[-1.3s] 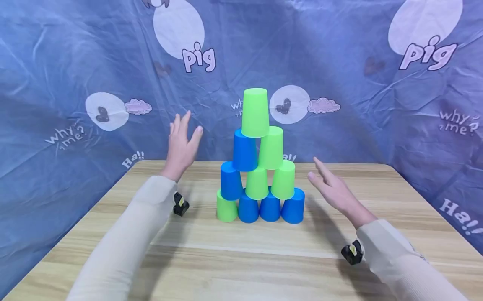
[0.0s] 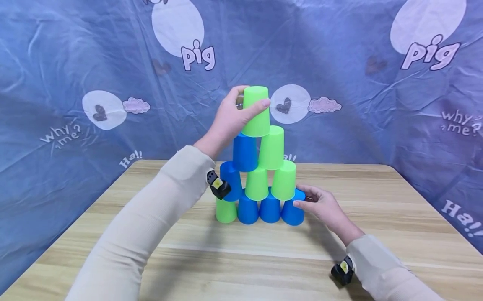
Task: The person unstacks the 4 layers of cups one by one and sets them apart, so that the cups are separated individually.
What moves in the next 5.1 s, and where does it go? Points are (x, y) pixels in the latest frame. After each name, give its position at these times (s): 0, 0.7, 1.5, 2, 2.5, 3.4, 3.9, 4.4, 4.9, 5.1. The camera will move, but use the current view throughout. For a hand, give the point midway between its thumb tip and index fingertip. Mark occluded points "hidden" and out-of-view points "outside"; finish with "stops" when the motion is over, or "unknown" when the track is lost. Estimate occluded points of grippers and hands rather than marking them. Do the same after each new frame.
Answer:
green plastic cup: (256, 111) (257, 111) (242, 104) (217, 106) (192, 121) (162, 149) (156, 167) (159, 177) (162, 180) (162, 181)
left hand: (264, 93) (264, 94) (244, 86) (218, 89) (191, 106) (158, 138) (150, 158) (153, 171) (155, 175) (155, 176)

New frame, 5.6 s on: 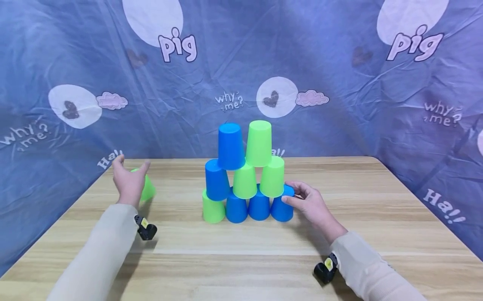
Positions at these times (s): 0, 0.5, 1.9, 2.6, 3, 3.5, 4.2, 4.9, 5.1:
blue plastic cup: (231, 146) (231, 146) (231, 146) (232, 146) (232, 147) (230, 145) (219, 141) (200, 140) (194, 140)
left hand: (135, 157) (154, 133) (228, 133) (233, 140) (233, 141) (232, 139) (220, 136) (200, 135) (194, 135)

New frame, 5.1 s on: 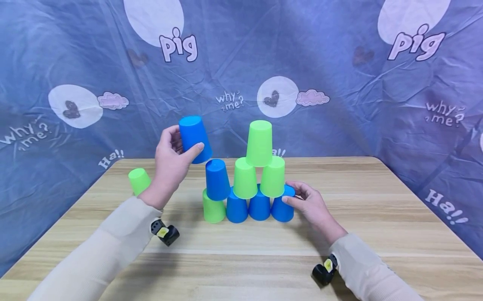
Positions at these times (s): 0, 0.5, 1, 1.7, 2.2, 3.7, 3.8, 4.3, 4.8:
blue plastic cup: (195, 140) (179, 142) (171, 149) (164, 163) (160, 174) (156, 190) stops
left hand: (194, 135) (179, 138) (169, 144) (162, 158) (158, 171) (153, 188) (152, 188) (150, 189) (150, 185)

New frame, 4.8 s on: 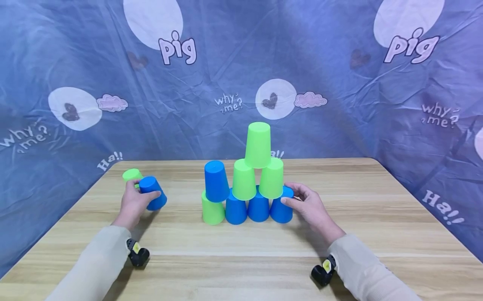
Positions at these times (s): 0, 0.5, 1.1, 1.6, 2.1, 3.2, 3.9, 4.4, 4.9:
green plastic cup: (258, 145) (258, 145) (258, 145) (258, 145) (258, 145) (259, 144) (255, 142) (242, 142) (224, 141)
left hand: (149, 187) (152, 166) (178, 146) (208, 140) (240, 139) (263, 135) (260, 134) (246, 133) (227, 133)

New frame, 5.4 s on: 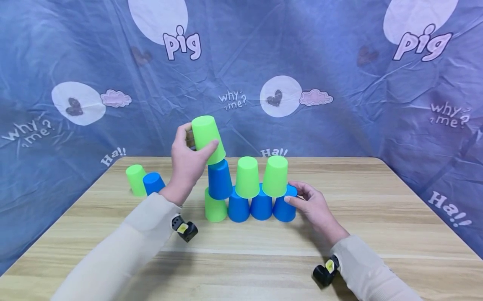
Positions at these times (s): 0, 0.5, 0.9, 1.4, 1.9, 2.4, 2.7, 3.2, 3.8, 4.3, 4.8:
green plastic cup: (208, 140) (183, 145) (162, 150) (135, 166) (112, 179) (106, 189) (108, 194) (111, 197) stops
left hand: (209, 131) (184, 136) (161, 142) (131, 158) (108, 174) (101, 184) (102, 189) (105, 192) (105, 196) (104, 196) (130, 162)

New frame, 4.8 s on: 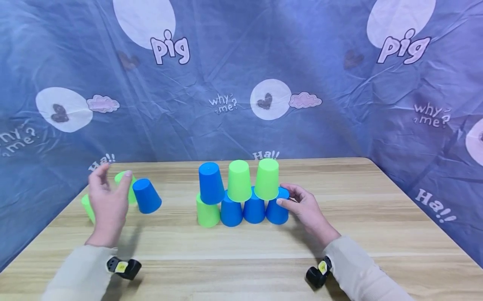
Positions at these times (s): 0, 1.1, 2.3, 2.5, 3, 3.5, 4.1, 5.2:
blue plastic cup: (211, 183) (211, 183) (212, 183) (212, 183) (212, 184) (206, 182) (193, 183) (160, 195)
left hand: (118, 168) (199, 175) (212, 185) (212, 186) (211, 186) (206, 184) (193, 186) (156, 197)

